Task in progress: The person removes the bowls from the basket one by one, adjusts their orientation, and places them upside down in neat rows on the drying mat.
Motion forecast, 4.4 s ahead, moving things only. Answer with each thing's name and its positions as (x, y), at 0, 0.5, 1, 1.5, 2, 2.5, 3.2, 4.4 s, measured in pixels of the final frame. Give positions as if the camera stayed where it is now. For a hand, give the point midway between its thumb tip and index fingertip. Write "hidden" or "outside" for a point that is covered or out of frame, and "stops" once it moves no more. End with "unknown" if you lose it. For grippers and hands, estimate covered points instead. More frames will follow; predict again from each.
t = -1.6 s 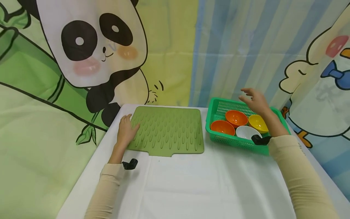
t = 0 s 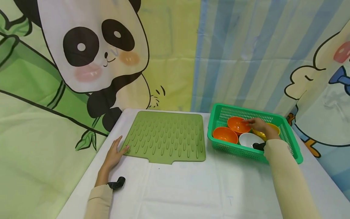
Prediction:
orange bowl: (239, 125) (238, 125) (238, 123) (241, 119) (233, 110) (217, 121) (215, 122) (210, 126)
right hand: (244, 124) (245, 123) (246, 122) (249, 117) (242, 107) (225, 115) (222, 117) (215, 118)

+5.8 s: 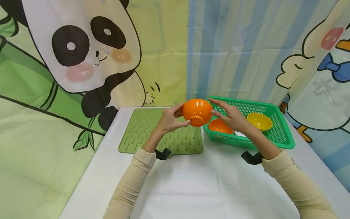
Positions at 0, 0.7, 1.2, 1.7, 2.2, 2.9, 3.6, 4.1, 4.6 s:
orange bowl: (197, 113) (196, 116) (194, 121) (192, 121) (178, 111) (158, 110) (153, 120) stops
left hand: (188, 113) (186, 112) (183, 117) (182, 117) (169, 103) (150, 107) (146, 118) (146, 119) (146, 120)
right hand: (209, 106) (201, 118) (201, 120) (198, 121) (183, 112) (162, 109) (156, 119) stops

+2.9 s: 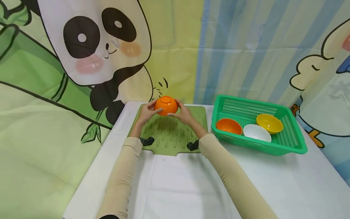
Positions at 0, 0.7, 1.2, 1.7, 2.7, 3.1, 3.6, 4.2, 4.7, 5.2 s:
orange bowl: (166, 106) (160, 116) stops
left hand: (158, 104) (153, 114) stops
right hand: (170, 106) (163, 116) (163, 118) (163, 118) (195, 105) (246, 101) (268, 114) (272, 120) stops

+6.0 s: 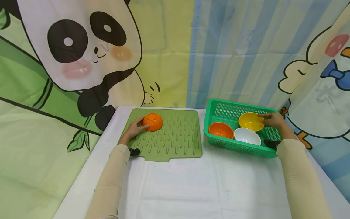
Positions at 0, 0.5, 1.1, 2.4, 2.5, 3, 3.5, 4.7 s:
yellow bowl: (252, 122) (252, 121) (247, 111) (203, 118) (203, 118) (201, 118) (199, 117) (191, 124)
right hand: (259, 119) (260, 120) (256, 109) (211, 112) (211, 113) (209, 113) (210, 106) (197, 125)

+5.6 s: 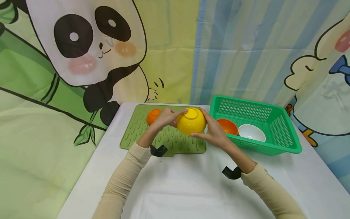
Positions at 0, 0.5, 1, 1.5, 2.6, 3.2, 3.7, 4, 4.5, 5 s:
yellow bowl: (191, 122) (183, 114) (182, 115) (185, 119) stops
left hand: (183, 118) (175, 107) (173, 109) (176, 113) stops
right hand: (194, 121) (185, 114) (185, 114) (187, 119) (188, 120) (185, 120) (218, 105) (233, 113) (233, 124) (231, 126)

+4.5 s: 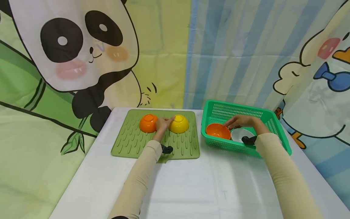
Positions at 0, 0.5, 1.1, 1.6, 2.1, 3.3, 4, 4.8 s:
orange bowl: (218, 131) (218, 132) (218, 130) (220, 123) (215, 117) (201, 124) (196, 122) (190, 127)
left hand: (171, 119) (171, 119) (171, 119) (170, 116) (191, 119) (194, 130) (188, 123) (182, 123)
right hand: (225, 127) (224, 130) (224, 130) (227, 121) (222, 115) (209, 122) (210, 114) (202, 124)

